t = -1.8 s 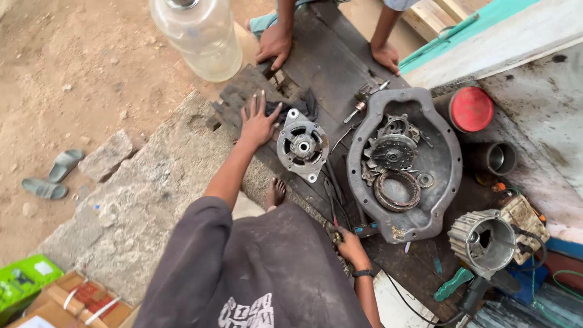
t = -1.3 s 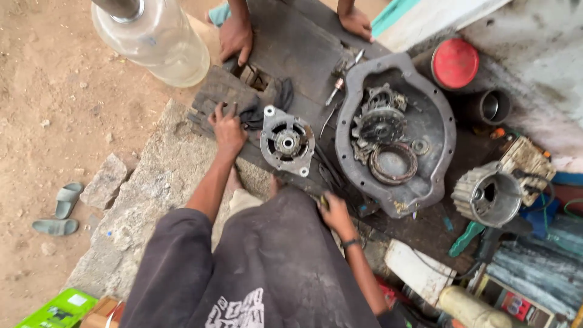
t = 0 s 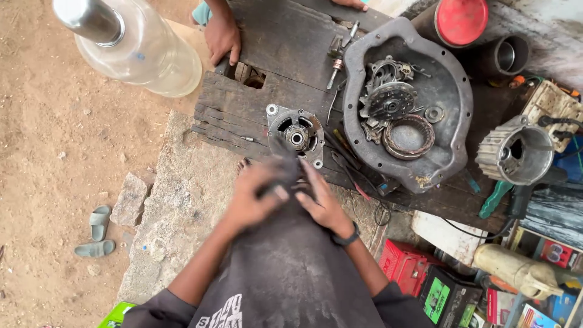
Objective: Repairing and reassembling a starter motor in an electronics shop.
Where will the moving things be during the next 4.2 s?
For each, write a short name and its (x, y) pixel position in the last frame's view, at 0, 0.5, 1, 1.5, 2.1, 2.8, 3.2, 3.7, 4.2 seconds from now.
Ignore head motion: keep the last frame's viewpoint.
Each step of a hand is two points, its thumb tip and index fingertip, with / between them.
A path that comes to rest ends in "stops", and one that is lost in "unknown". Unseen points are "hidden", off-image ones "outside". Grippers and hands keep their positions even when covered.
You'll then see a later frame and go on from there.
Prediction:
dark cloth rag: (283, 169) (318, 136) (301, 111) (322, 127) (298, 160) (287, 140) (300, 133) (300, 136) (313, 175)
left hand: (285, 193)/(284, 174) (265, 109)/(273, 105) (271, 103)/(275, 106) (272, 102)/(275, 105) (272, 102)/(271, 102) (273, 102)/(274, 103) (267, 101)/(282, 106) (272, 100)/(280, 112) (268, 99)/(282, 106)
right hand: (297, 193)/(301, 161) (329, 139)/(320, 118) (318, 144)/(307, 124) (329, 148)/(329, 130) (314, 184)/(302, 168) (307, 176)/(294, 155) (314, 145)/(313, 131) (278, 156)/(273, 136) (333, 184)/(324, 176)

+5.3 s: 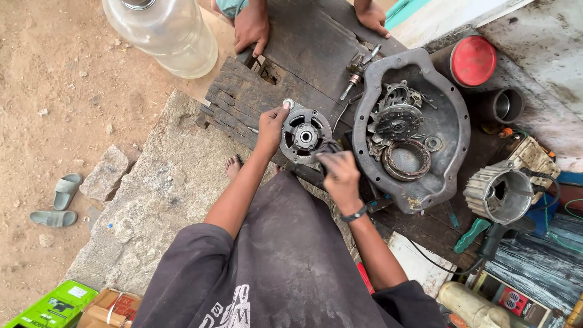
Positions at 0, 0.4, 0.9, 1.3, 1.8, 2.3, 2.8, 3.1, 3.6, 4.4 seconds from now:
dark cloth rag: (327, 153) (325, 147) (298, 173) (322, 148) (308, 123) (309, 119) (327, 130) (310, 124) (314, 124) (320, 127)
left hand: (287, 105)/(293, 113) (288, 105)/(289, 118) (287, 104)/(284, 115) (287, 106)/(282, 118) (291, 107)/(285, 112) (290, 107)/(285, 110) (287, 108)/(284, 109) (287, 108)/(283, 114) (287, 107)/(281, 113) (284, 107)/(277, 120)
right hand: (334, 167)/(320, 155) (321, 138)/(325, 120) (297, 184)/(288, 171) (334, 137)/(332, 124) (317, 134)/(302, 119) (322, 124)/(309, 107) (331, 128)/(323, 119) (319, 129)/(301, 121) (322, 132)/(303, 123) (325, 135)/(310, 124)

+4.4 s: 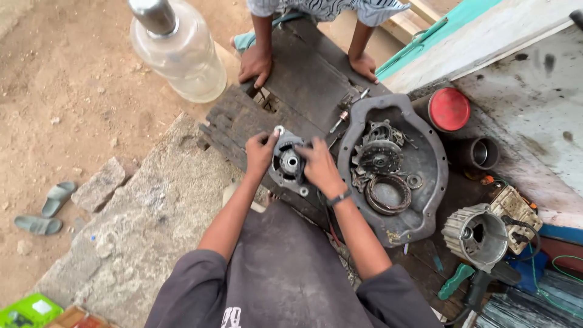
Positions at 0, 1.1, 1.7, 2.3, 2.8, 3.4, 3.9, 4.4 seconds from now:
dark cloth rag: (307, 153) (277, 165) (260, 177) (253, 181) (266, 172) (283, 184) (268, 185) (283, 196)
left hand: (276, 133)/(269, 144) (279, 131)/(277, 137) stops
right hand: (311, 161)/(298, 149) (276, 178)/(274, 156) (263, 174)/(280, 157) (262, 185)/(275, 165) (255, 176)/(281, 161) (271, 191)/(289, 176) (273, 192)/(288, 174) (292, 193)/(293, 179)

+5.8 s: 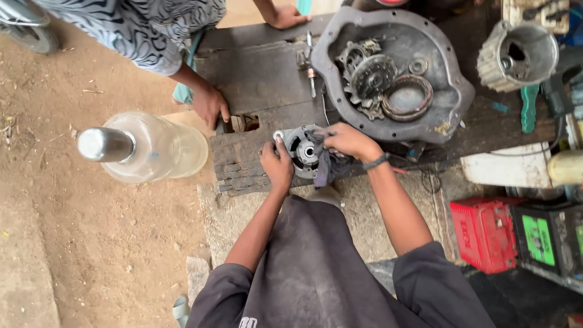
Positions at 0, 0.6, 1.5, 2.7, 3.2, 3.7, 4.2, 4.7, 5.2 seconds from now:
dark cloth rag: (330, 164) (315, 152) (316, 174) (250, 151) (275, 116) stops
reddish sandpaper piece: hidden hidden hidden hidden hidden hidden hidden (267, 159) (334, 194)
left hand: (279, 139)/(279, 148) (280, 139)/(279, 146) (279, 138)/(279, 144) (236, 149)/(243, 139) (278, 162)/(275, 155) (278, 156)/(278, 156) (282, 157)/(275, 159) (258, 167)/(259, 173) (328, 208)/(325, 205)
right hand: (326, 145)/(313, 136) (317, 139)/(303, 130) (308, 160)/(301, 157) (334, 207)/(340, 195) (347, 222)/(352, 220) (344, 212)/(354, 199) (308, 180)/(355, 151) (306, 176)/(312, 163) (334, 191)/(329, 191)

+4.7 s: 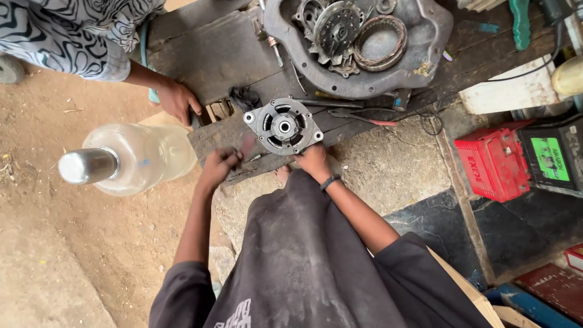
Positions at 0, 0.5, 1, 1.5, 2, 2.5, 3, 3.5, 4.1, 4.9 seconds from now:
red-handled pliers: (361, 118) (361, 118) (361, 118) (361, 118) (361, 118) (361, 118) (361, 118) (361, 118) (354, 122) (355, 142)
small metal punch: (256, 158) (256, 158) (257, 181) (253, 174) (250, 166) (246, 159) (245, 169) (271, 158) (272, 123) (277, 124)
reddish sandpaper piece: (247, 146) (324, 164) (351, 163) (377, 161) (402, 160) hidden hidden hidden hidden hidden
tool drawer: hidden hidden hidden (376, 133) (393, 136) (386, 138) hidden hidden hidden hidden
left hand: (239, 156)/(242, 162) (319, 181)/(316, 177) (265, 177)/(259, 178) (261, 170)/(253, 153) (259, 157)/(252, 155) (246, 158)/(247, 153) (250, 169)/(245, 165) (276, 163)/(270, 156) (273, 125)/(269, 114) (278, 128)/(274, 118)
right hand: (292, 152)/(295, 138) (322, 161)/(319, 162) (371, 145)/(373, 143) (373, 147)/(374, 145) (405, 158)/(399, 159) (394, 154)/(396, 150) (384, 164)/(385, 159) (371, 131)/(358, 132) (371, 136)/(379, 116) (346, 152)/(354, 130)

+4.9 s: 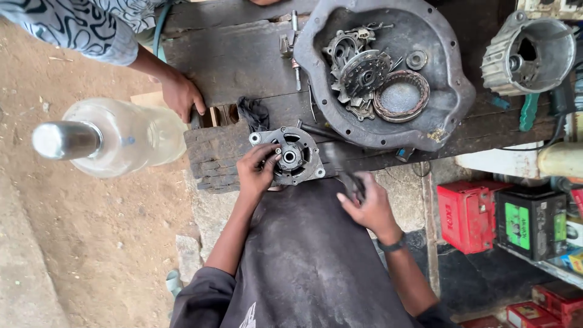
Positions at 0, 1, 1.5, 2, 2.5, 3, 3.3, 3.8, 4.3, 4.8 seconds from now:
red-handled pliers: (352, 187) (307, 167) (295, 160) (293, 158) (302, 159) (300, 163) (292, 165) (305, 160) (287, 161) (354, 213)
right hand: (341, 196)/(354, 175) (306, 185)/(307, 157) (307, 185)/(303, 159) (306, 185)/(299, 158) (305, 185)/(308, 156) (306, 191)/(308, 162) (306, 192)/(302, 164) (309, 187)/(312, 159) (302, 189)/(294, 163) (355, 241)/(340, 202)

